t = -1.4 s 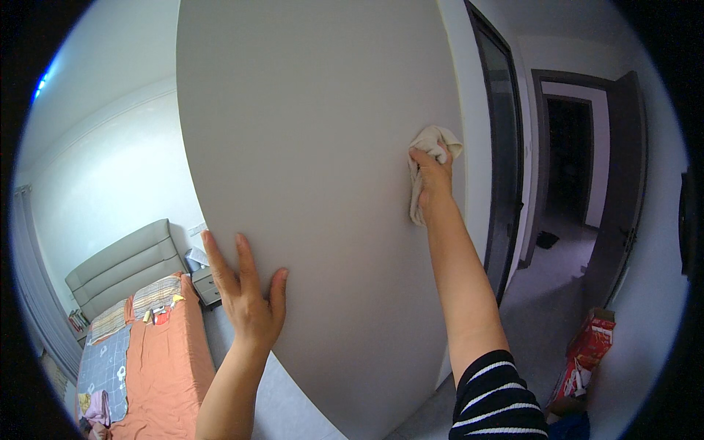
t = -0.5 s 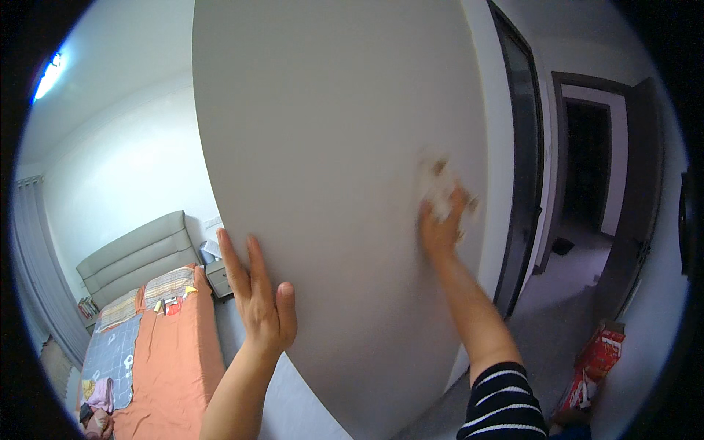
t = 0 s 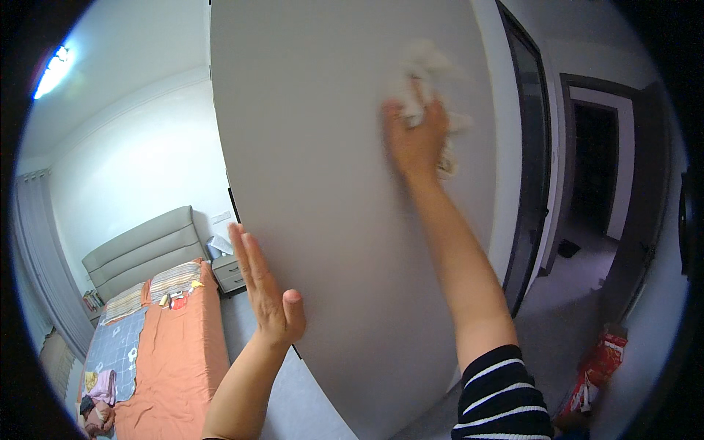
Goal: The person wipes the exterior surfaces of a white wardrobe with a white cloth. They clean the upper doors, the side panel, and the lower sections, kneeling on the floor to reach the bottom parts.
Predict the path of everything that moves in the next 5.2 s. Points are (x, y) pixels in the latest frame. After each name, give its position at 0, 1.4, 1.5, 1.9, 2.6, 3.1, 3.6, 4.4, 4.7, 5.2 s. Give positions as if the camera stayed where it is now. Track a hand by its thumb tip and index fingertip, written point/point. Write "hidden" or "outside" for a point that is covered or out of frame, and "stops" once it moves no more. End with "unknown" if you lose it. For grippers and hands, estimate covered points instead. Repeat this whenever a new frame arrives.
white cloth: (424, 93) (491, 211) (492, 220) (402, 195) (480, 197) (460, 219) (351, 374) (297, 342) (329, 368) (483, 272)
right hand: (387, 114)/(417, 90) (489, 205)/(491, 228) (489, 217)/(489, 241) (362, 218)/(394, 180) (468, 204)/(490, 206) (440, 231)/(465, 230) (354, 385)/(339, 385) (295, 357)/(283, 345) (339, 370)/(317, 369) (476, 267)/(479, 280)

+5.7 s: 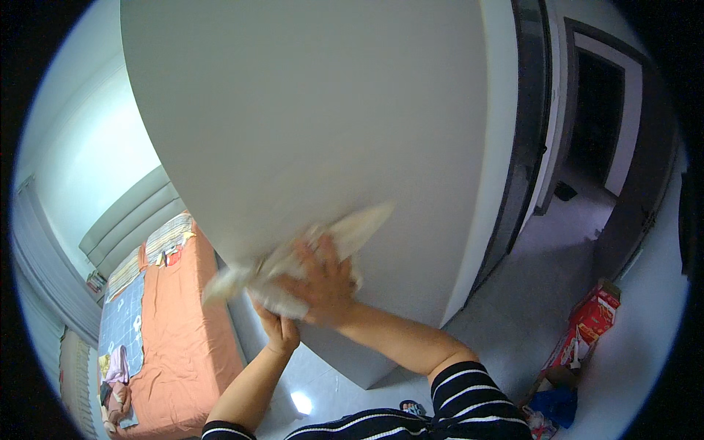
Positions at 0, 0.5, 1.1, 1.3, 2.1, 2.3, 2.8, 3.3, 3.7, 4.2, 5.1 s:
white cloth: (288, 267) (483, 120) (447, 209) (373, 155) (207, 178) (277, 294) (426, 207) (401, 310) (376, 254) (429, 267) (325, 324)
left hand: (288, 308)/(262, 283) (283, 310)/(250, 291) (286, 306)/(248, 284) (296, 319)/(260, 295) (307, 353)/(285, 323) (301, 359)/(283, 330) (306, 325)/(266, 304) (293, 313)/(267, 301) (301, 325)/(267, 301) (306, 334)/(264, 301) (313, 366)/(285, 338)
right hand: (283, 295)/(274, 269) (468, 134)/(481, 132) (443, 206)/(441, 203) (343, 197)/(383, 164) (198, 225)/(179, 179) (271, 313)/(258, 299) (409, 215)/(434, 198) (423, 287)/(409, 288) (346, 282)/(381, 255) (430, 259)/(418, 257) (321, 336)/(325, 316)

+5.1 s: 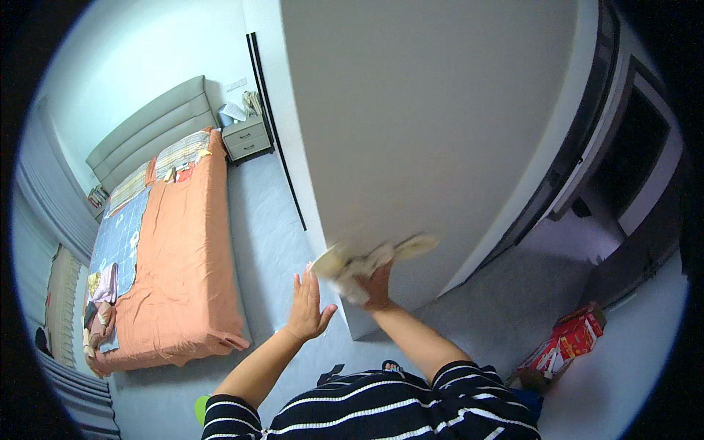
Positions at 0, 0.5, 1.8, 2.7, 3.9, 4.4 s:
white cloth: (357, 264) (321, 60) (437, 245) (459, 250) (364, 303) (470, 200)
left hand: (337, 308)/(316, 271) (319, 315)/(291, 279) (371, 253)/(386, 232) (365, 262)/(368, 248) (318, 274)/(331, 256) (315, 273)/(334, 257)
right hand: (349, 276)/(361, 255) (278, 80)/outside (427, 244)/(430, 249) (460, 248)/(454, 252) (375, 296)/(367, 293) (461, 200)/(461, 199)

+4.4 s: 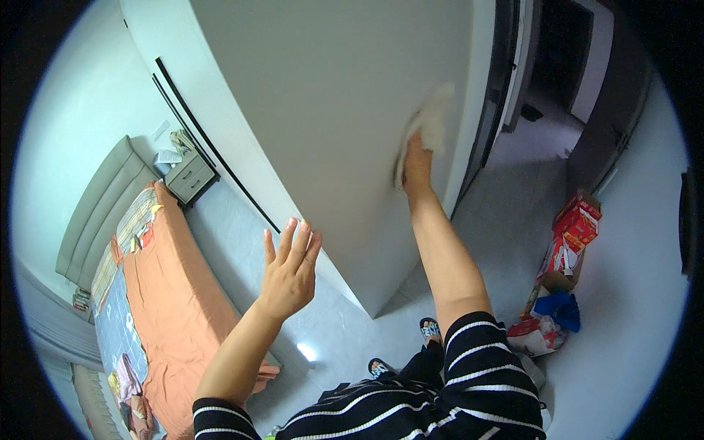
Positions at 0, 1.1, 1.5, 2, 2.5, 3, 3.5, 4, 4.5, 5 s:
white cloth: (426, 130) hidden hidden outside outside hidden outside hidden (328, 242) (182, 236)
left hand: (306, 262)/(317, 235) (305, 199)/(251, 147) (283, 54)/outside (274, 59)/(203, 2) (278, 61)/(203, 11) (287, 67)/(211, 18) (281, 69)/(203, 19) (291, 84)/(213, 37) (344, 279)/(322, 253) (188, 250)/(191, 221)

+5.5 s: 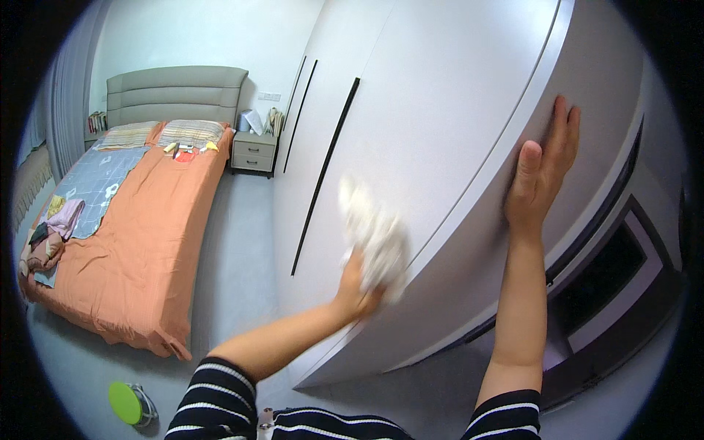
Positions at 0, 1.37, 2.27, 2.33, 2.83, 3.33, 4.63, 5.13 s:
white cloth: (376, 240) (463, 95) (498, 80) (489, 75) (341, 285) (340, 318) (412, 205) (384, 294)
left hand: (385, 279)/(391, 250) (476, 154)/(476, 129) (518, 138)/(510, 106) (511, 132)/(504, 101) (373, 297)/(374, 281) (367, 324)/(371, 309) (442, 252)/(419, 225) (399, 291)/(410, 273)
right hand: (524, 151)/(557, 105) (510, 138)/(536, 89) (561, 122)/(552, 77) (549, 119)/(547, 74) (485, 119)/(496, 79) (493, 115)/(504, 86) (512, 142)/(513, 105) (500, 255)/(513, 225)

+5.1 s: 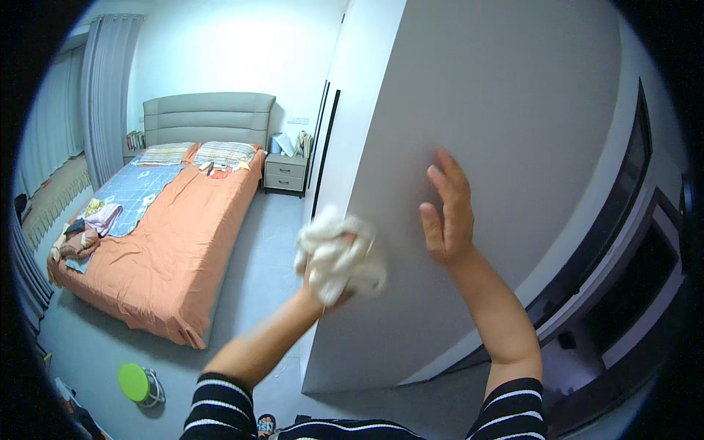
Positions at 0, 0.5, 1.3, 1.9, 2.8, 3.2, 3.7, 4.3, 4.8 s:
white cloth: (339, 258) (314, 294) (308, 330) (323, 280) (308, 334) (337, 247) (319, 303) (315, 342) (323, 314)
left hand: (361, 262)/(358, 235) (313, 289)/(326, 287) (331, 330)/(325, 320) (361, 293)/(355, 270) (323, 347)/(324, 335) (350, 292)/(351, 261) (330, 316)/(329, 309) (320, 326)/(332, 336) (332, 344)/(333, 326)
right hand: (422, 200)/(426, 166) (418, 190)/(427, 156) (412, 200)/(420, 170) (402, 204)/(415, 174) (350, 237)/(403, 202) (352, 241)/(403, 208) (350, 244)/(396, 209) (353, 248)/(392, 212) (324, 323)/(364, 316)

